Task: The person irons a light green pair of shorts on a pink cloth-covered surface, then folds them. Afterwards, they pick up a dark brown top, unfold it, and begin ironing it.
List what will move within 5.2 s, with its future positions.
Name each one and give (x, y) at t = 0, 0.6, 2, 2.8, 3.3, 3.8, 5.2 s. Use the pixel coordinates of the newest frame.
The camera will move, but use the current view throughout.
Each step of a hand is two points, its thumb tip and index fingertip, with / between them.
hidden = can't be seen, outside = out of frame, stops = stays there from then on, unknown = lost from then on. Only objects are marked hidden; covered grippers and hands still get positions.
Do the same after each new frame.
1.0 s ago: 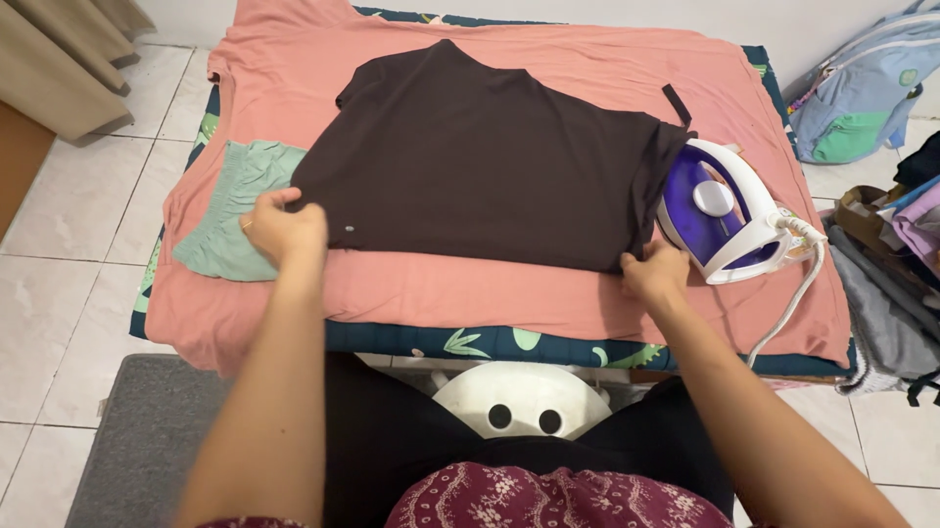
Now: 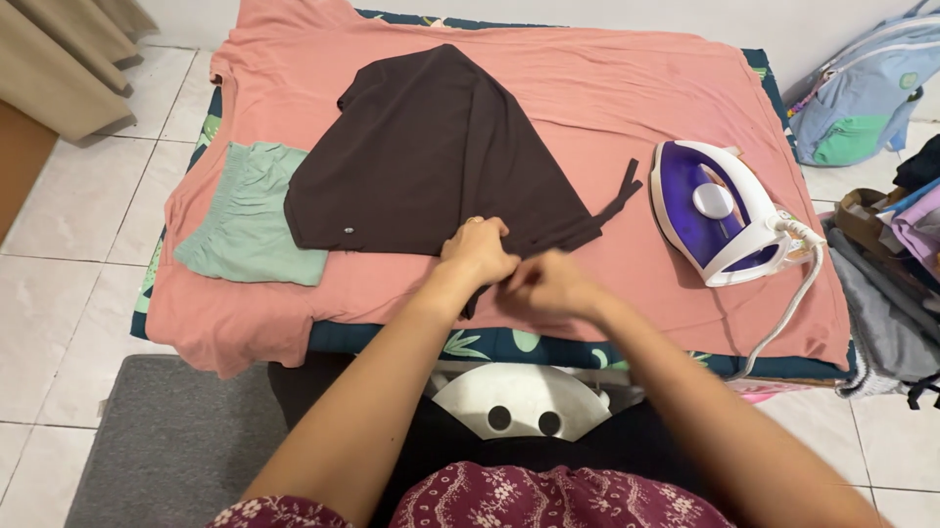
dark brown top: (433, 161) (429, 159) (429, 160) (426, 162) (482, 148) (508, 153) (528, 30)
left hand: (517, 264)/(502, 230) (496, 250)/(500, 234) (517, 217)/(517, 211) (549, 136)/(529, 154) outside/(695, 15) outside outside
right hand: (516, 294)/(513, 290) (591, 247)/(585, 228) (614, 191)/(617, 178) (571, 213)/(578, 164) (509, 222)/(514, 203) (626, 181)/(607, 168) (742, 25)/(724, 2)

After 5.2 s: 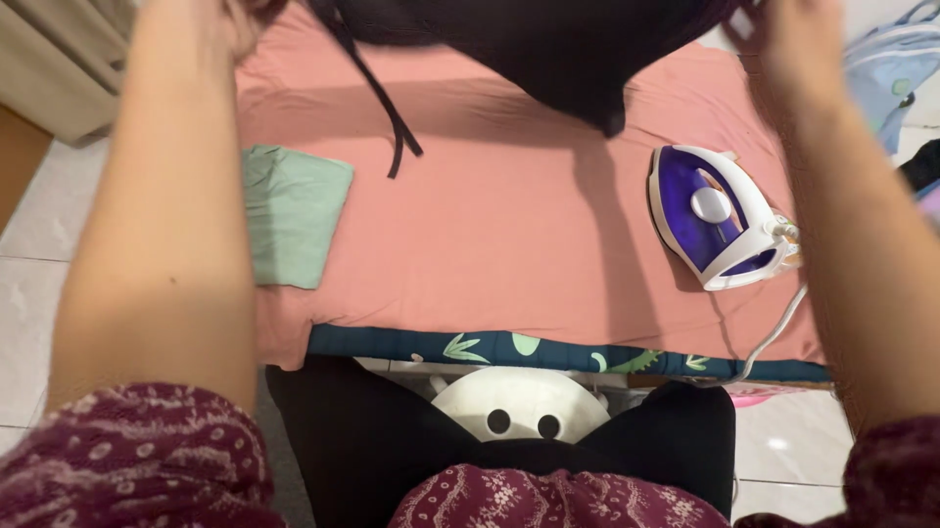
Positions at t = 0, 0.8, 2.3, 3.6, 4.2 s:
dark brown top: (536, 32) (486, 183) (495, 173) (481, 213) (473, 216)
purple and white iron: (720, 217) (720, 217) (720, 217) (727, 216) (766, 215)
left hand: outside (309, 228)/(268, 231) (391, 217)/(415, 226) (299, 207)/(280, 231) (261, 208)/(215, 197)
right hand: (753, 28)/(735, 5) (659, 239)/(644, 237) (709, 217)/(701, 210) (712, 183)/(747, 191) (773, 188)/(800, 200)

